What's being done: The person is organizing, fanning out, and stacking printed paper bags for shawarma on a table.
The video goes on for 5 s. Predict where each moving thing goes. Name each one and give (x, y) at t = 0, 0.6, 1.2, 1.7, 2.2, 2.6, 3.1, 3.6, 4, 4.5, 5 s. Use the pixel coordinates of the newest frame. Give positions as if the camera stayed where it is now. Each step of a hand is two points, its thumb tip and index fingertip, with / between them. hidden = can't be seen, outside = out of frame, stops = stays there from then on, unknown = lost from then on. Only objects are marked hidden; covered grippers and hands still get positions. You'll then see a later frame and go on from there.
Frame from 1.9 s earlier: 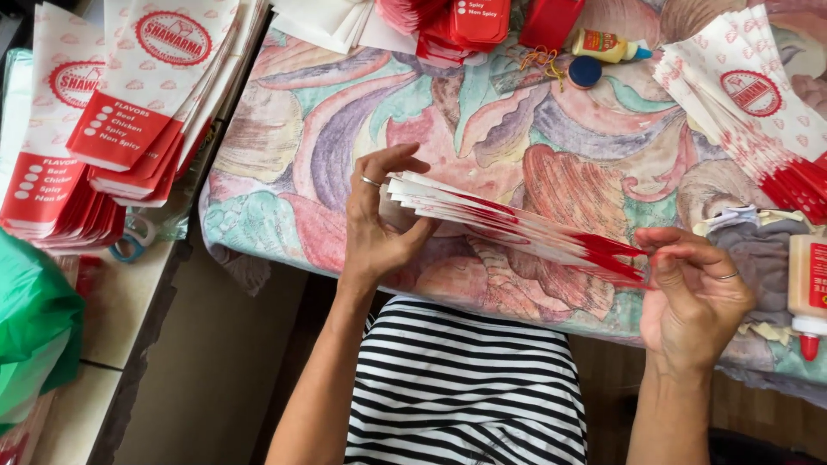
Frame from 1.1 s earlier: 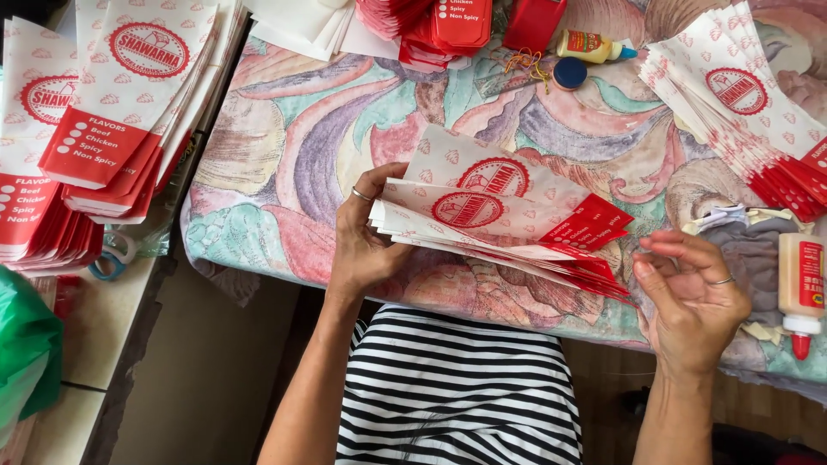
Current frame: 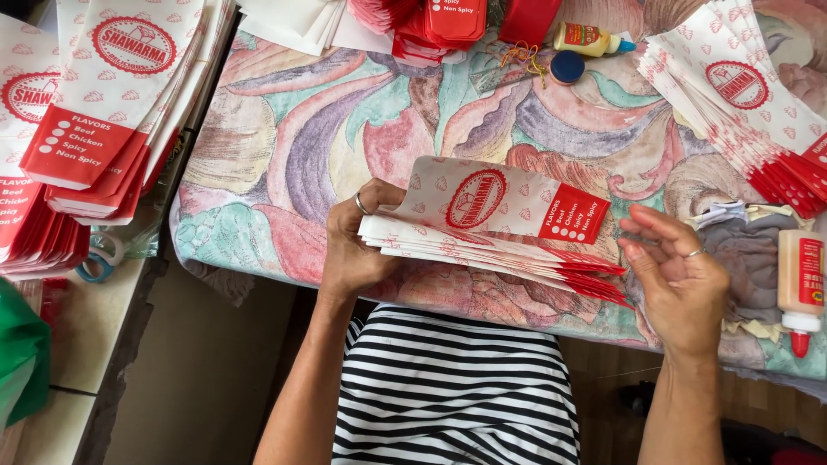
stack of red and white shawarma bags: (491, 230) (493, 250) (494, 255) (494, 252) (495, 254) (493, 253) (494, 252) (494, 253) (495, 250) (495, 245) (502, 234)
left hand: (406, 226)/(409, 209) (412, 229)/(413, 195) (406, 227)/(413, 191) (410, 224)/(414, 187) (409, 225)/(416, 187) (410, 225)/(415, 186) (413, 224)/(417, 188) (414, 226)/(417, 186) (413, 227)/(417, 189) (410, 227)/(416, 188) (427, 230)/(409, 175)
right hand: (625, 246)/(635, 213) (642, 267)/(643, 243) (620, 297)/(626, 285) (610, 290)/(633, 264) (617, 283)/(628, 274) (609, 288)/(618, 274) (626, 275)/(633, 252) (627, 265)/(635, 257) (631, 262)/(634, 254) (589, 298)/(635, 227) (569, 274)/(649, 201)

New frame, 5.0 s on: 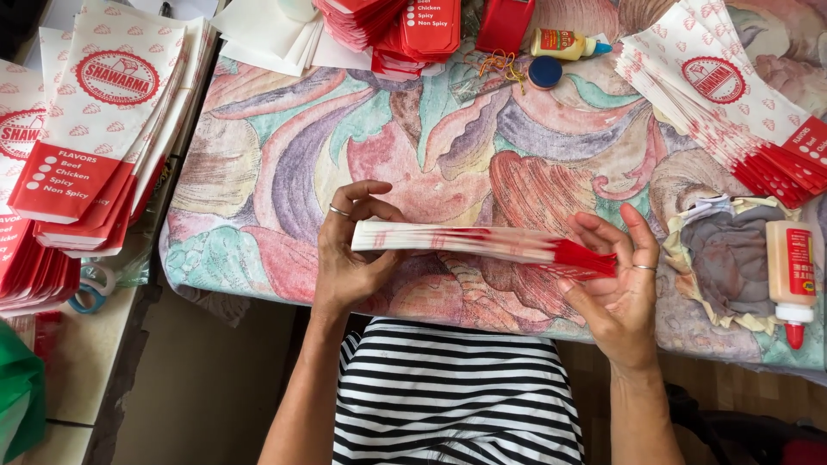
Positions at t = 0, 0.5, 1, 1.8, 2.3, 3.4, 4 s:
stack of red and white shawarma bags: (485, 244) (487, 237) (487, 243) (512, 378) outside hidden outside
left hand: (411, 244)/(389, 191) (414, 239)/(391, 191) (403, 235)/(398, 190) (395, 346)/(378, 290) outside outside (567, 409)/(549, 400)
right hand: (554, 281)/(627, 205) (565, 273)/(597, 225) (578, 289)/(599, 233) (660, 363)/(724, 325) outside outside (577, 409)/(568, 406)

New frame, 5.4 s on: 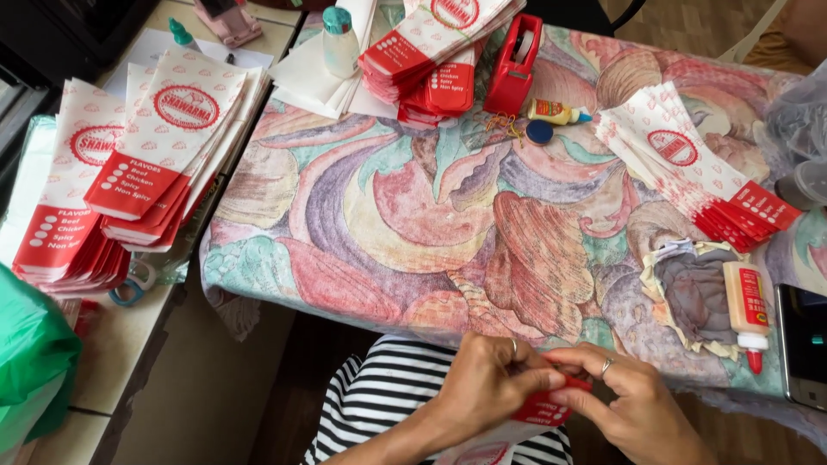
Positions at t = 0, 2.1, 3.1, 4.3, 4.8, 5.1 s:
stack of red and white shawarma bags: (510, 429) (693, 159) stops
gray and cream cloth: (689, 296) (689, 296) (702, 279) (701, 285) (701, 288) (703, 291)
left hand: (561, 378)/(554, 378) (394, 268)/(393, 240) (682, 294)/(710, 257) (698, 314)/(681, 306) (677, 301)/(677, 281) (670, 293)/(677, 280)

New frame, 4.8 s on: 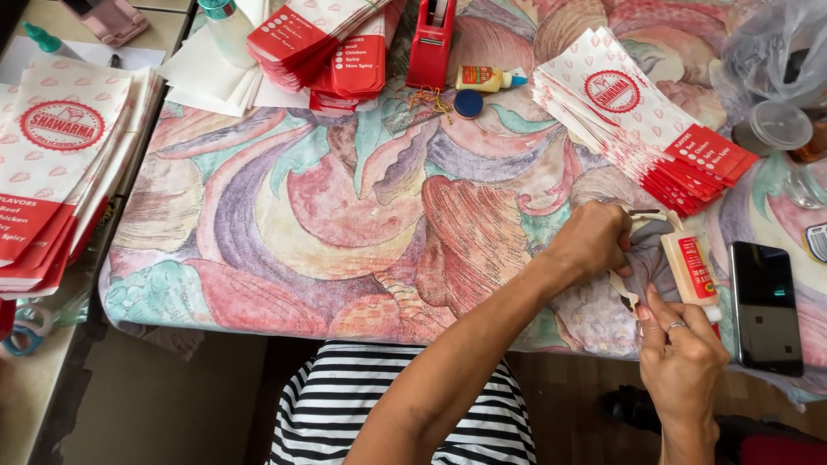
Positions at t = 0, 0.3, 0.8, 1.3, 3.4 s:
gray and cream cloth: (642, 258) (644, 262) (637, 265) (638, 260) (545, 291)
left hand: (619, 274)/(617, 254) (614, 265)/(618, 252) (610, 247)/(613, 257) (596, 239)/(602, 252) unknown
right hand: (645, 307)/(653, 288) (653, 313)/(655, 298) (650, 304)/(663, 287) (636, 292)/(657, 303) (557, 257)/(564, 225)

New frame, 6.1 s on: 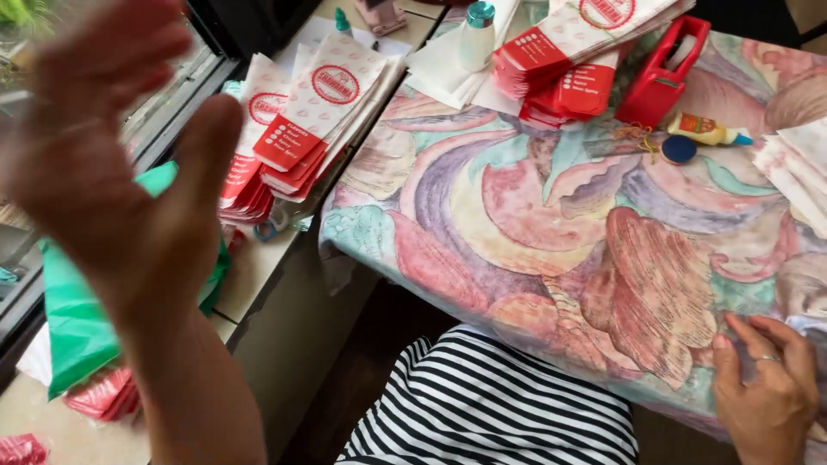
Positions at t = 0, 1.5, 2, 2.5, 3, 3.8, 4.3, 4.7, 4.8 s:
loose batch of shawarma bags: (320, 103) (449, 185) (446, 177) stops
single shawarma paper bag: hidden hidden (593, 243) (616, 246) (643, 270) outside (691, 298) (668, 263) (668, 264)
single shawarma paper bag: hidden hidden hidden hidden (604, 220) (600, 277) (586, 257) (571, 244) (571, 244)
single shawarma paper bag: hidden hidden (541, 223) (546, 220) (550, 215) (507, 197) (471, 233) (458, 245) (458, 245)
single shawarma paper bag: hidden hidden (506, 211) (507, 206) (507, 206) (541, 230) (506, 220) (493, 229) (493, 229)
left hand: (231, 76)/(149, 13) (504, 289)/(461, 218) (519, 313)/(548, 266) (582, 337)/(615, 330) (544, 284)/(571, 244) (499, 254)/(553, 234) (550, 274)/(582, 250) (589, 312)/(630, 294) (631, 361)/(652, 356)
right hand: (726, 333)/(738, 314) (735, 338)/(762, 321) (555, 342)/(563, 309) (632, 365)/(640, 334) (655, 396)/(664, 373) outside (733, 445)/(733, 420) (649, 395)/(689, 355) (683, 388)/(691, 360)

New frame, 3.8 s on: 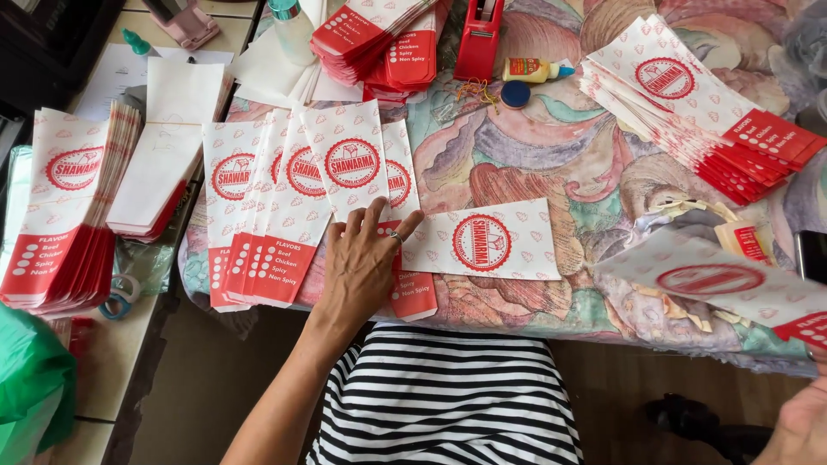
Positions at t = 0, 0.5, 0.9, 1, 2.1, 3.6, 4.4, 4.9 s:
single shawarma paper bag: (724, 284) (535, 240) (509, 213) (508, 215) (537, 213) (604, 223) stops
single shawarma paper bag: (465, 242) (444, 228) (423, 221) (423, 221) (423, 221) (542, 214) (553, 216) (558, 216)
single shawarma paper bag: (355, 191) (326, 240) (321, 255) stops
single shawarma paper bag: (402, 213) (362, 215) (356, 226) stops
left hand: (369, 250)/(415, 213) (419, 255)/(442, 221) (457, 281)/(481, 255) (497, 317)/(514, 306) (532, 309)/(533, 302) (523, 258)/(569, 224) (543, 328)/(541, 319) (547, 311)/(542, 307)
right hand: outside/(821, 340) (596, 361)/(592, 338) (525, 340)/(546, 293) (552, 322)/(550, 296) (551, 313)/(554, 310) (606, 315)/(605, 298) (559, 331)/(563, 315) (565, 316)/(567, 314)

